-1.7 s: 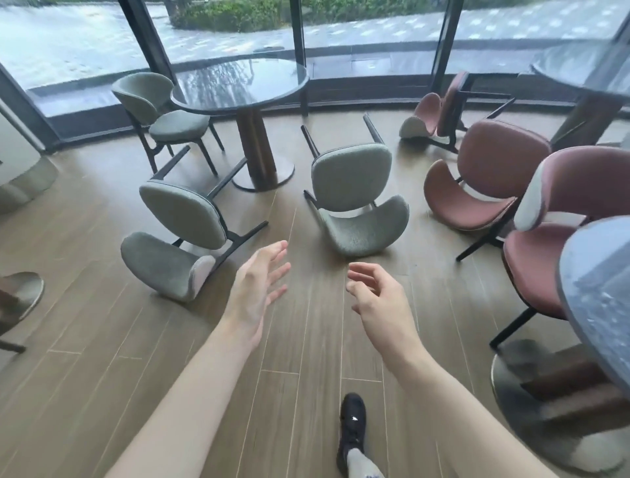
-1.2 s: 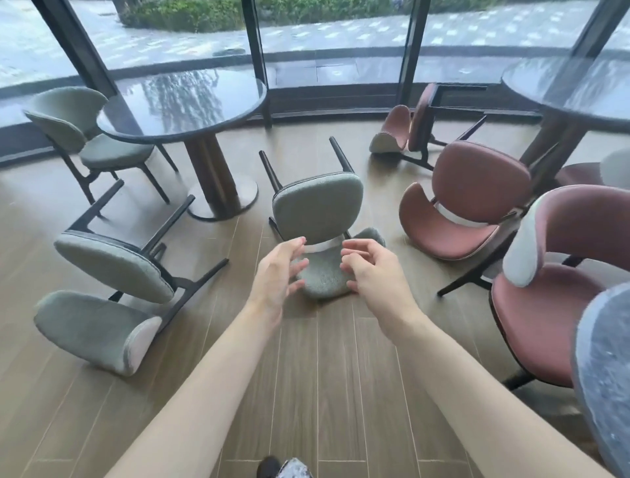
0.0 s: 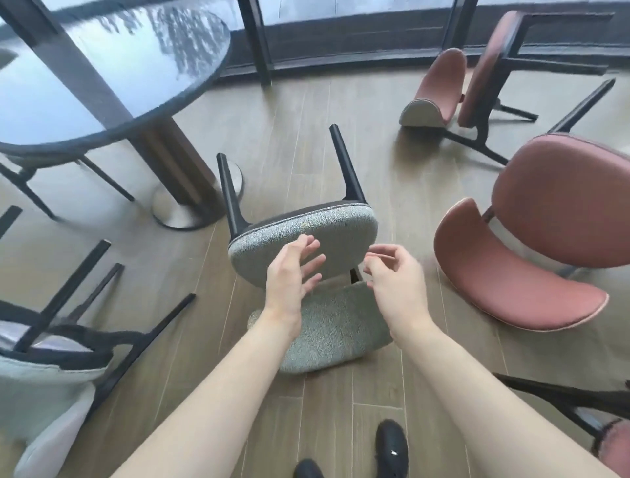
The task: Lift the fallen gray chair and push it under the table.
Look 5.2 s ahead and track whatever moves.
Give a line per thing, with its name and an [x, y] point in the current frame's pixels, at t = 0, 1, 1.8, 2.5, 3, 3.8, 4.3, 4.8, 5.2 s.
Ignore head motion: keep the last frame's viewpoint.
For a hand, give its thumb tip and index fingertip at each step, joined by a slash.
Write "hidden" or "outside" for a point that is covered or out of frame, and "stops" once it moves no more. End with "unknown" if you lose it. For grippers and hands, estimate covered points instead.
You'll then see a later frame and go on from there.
gray upholstered chair: [317, 276] [317, 276] [323, 310] [318, 298] [310, 272] [287, 221] [282, 188] [272, 169] [271, 160]
left hand: [305, 237]/[318, 240] [318, 350]/[329, 355] [320, 346]/[327, 346] [315, 344]/[316, 352] [307, 318]/[308, 332] [267, 287]/[255, 308] [299, 253]/[283, 217] [284, 213]/[278, 185] [274, 184]/[273, 162]
right hand: [366, 260]/[365, 252] [342, 345]/[347, 351] [341, 338]/[350, 349] [350, 331]/[352, 344] [348, 306]/[359, 324] [327, 268]/[354, 292] [313, 221]/[354, 228] [301, 218]/[293, 181] [297, 182]/[291, 157]

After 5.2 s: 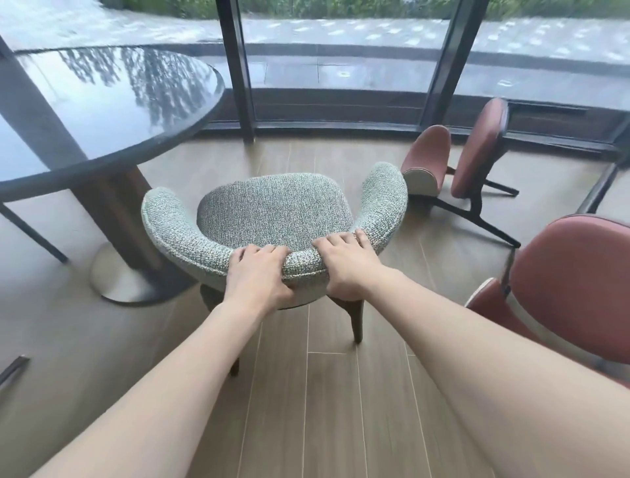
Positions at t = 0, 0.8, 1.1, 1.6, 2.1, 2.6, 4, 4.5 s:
gray upholstered chair: [278, 237] [273, 235] [267, 233] [279, 237] [267, 266] [246, 315] [194, 374] [199, 403]
left hand: [292, 279]/[288, 245] [286, 239]/[283, 209] [268, 246]/[283, 208] [231, 234]/[247, 221] [167, 282]/[194, 265] [78, 398]/[113, 371] outside unknown
right hand: [327, 276]/[315, 238] [314, 234]/[304, 203] [318, 228]/[304, 203] [316, 231]/[303, 215] [266, 291]/[259, 268] [208, 408]/[203, 375] outside unknown

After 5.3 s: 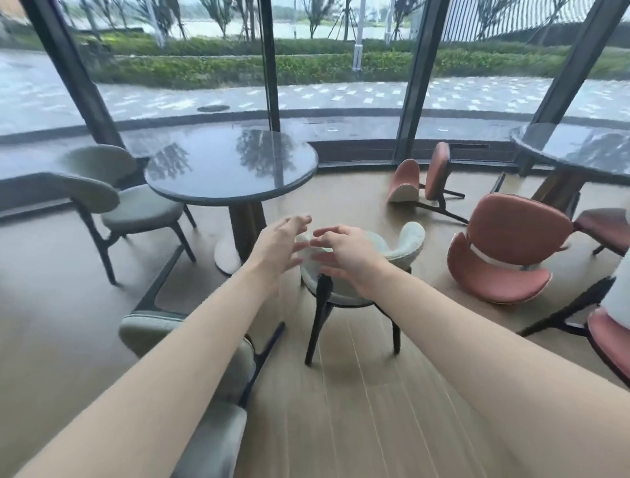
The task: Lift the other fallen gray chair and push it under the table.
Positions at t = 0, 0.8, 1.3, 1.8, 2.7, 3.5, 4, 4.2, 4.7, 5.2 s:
gray upholstered chair: [197, 379] [197, 379] [197, 379] [197, 379] [197, 379] [203, 429] [204, 418] [198, 410] [195, 364] [197, 315]
left hand: [308, 218]/[316, 221] outside outside [19, 339]/[32, 346] [128, 458]/[137, 466] [155, 457]/[155, 467] [151, 472]/outside [142, 466]/[144, 474] [124, 418]/[126, 430] [131, 361]/[122, 375]
right hand: [321, 239]/[312, 235] outside outside [70, 339]/[65, 337] [160, 473]/[159, 476] [189, 465]/outside [195, 471]/outside [189, 466]/outside [176, 426]/[183, 451] [169, 364]/[190, 349]

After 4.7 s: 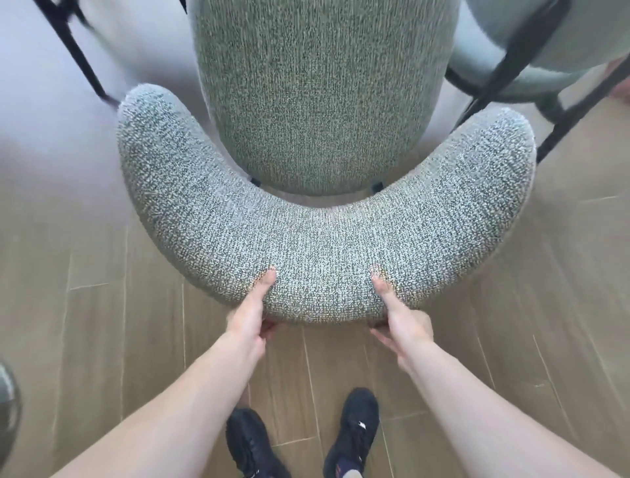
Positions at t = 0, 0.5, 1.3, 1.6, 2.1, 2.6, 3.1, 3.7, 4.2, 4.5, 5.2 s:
gray upholstered chair: [323, 187] [325, 93] [324, 35] [325, 28] [317, 22] [315, 47] [316, 76] [310, 85] [289, 100] [233, 115] [195, 117]
left hand: [279, 267]/[264, 281] [272, 165]/[255, 195] [358, 77]/[339, 11] [354, 31]/outside outside outside outside outside outside outside outside
right hand: [376, 274]/[384, 306] [388, 160]/[412, 129] [353, 89]/[363, 20] [357, 34]/outside outside outside outside outside outside outside outside

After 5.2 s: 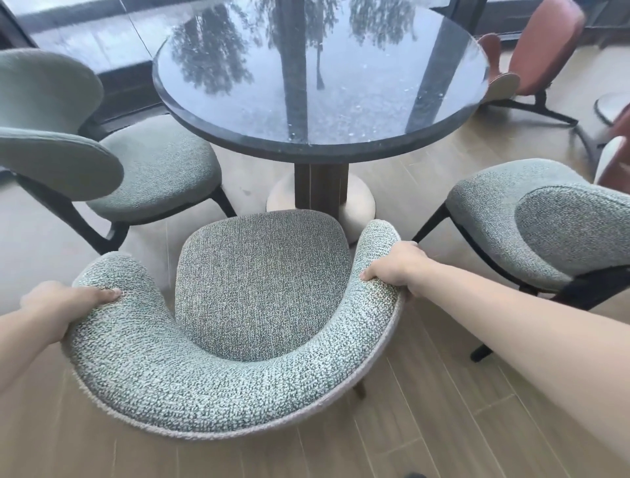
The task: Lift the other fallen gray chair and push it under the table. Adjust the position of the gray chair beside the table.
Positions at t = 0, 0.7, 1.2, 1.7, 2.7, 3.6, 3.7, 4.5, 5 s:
gray upholstered chair: [546, 227] [546, 227] [546, 227] [546, 227] [546, 227] [574, 253] [573, 257] [589, 259] [537, 263]
gray upholstered chair: [251, 325] [258, 321] [227, 302] stops
left hand: [126, 297]/[87, 311] [228, 267]/[201, 234] [442, 227]/[437, 208] outside outside outside/[612, 186] [622, 199]/[587, 187] [577, 204]/[527, 210] [502, 210]/[477, 221]
right hand: [360, 279]/[405, 257] [367, 271]/[403, 235] [502, 249]/[499, 227] outside outside outside outside outside outside

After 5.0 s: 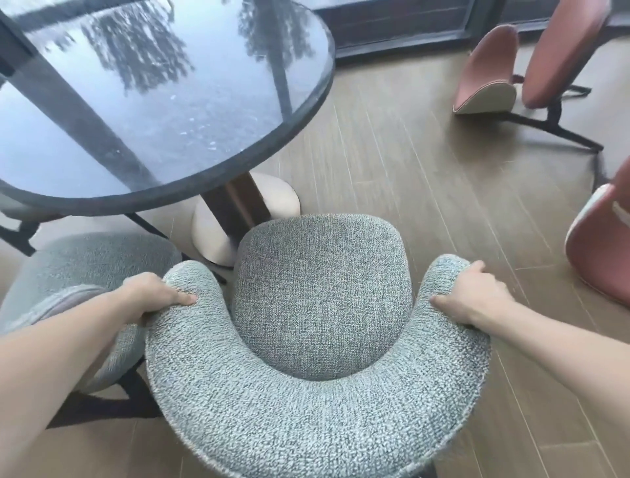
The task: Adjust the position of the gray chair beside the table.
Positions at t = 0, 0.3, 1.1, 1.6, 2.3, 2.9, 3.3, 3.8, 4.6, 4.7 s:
gray upholstered chair: [320, 350] [278, 354] [277, 343] [277, 340] [265, 338] stops
left hand: [197, 299]/[158, 308] [139, 315]/[100, 312] outside/[200, 432] [185, 455]/[216, 409] outside/[201, 421] unknown
right hand: [426, 295]/[479, 270] [374, 294]/[421, 266] outside/[282, 424] [278, 465]/[285, 413] outside/[261, 420] unknown

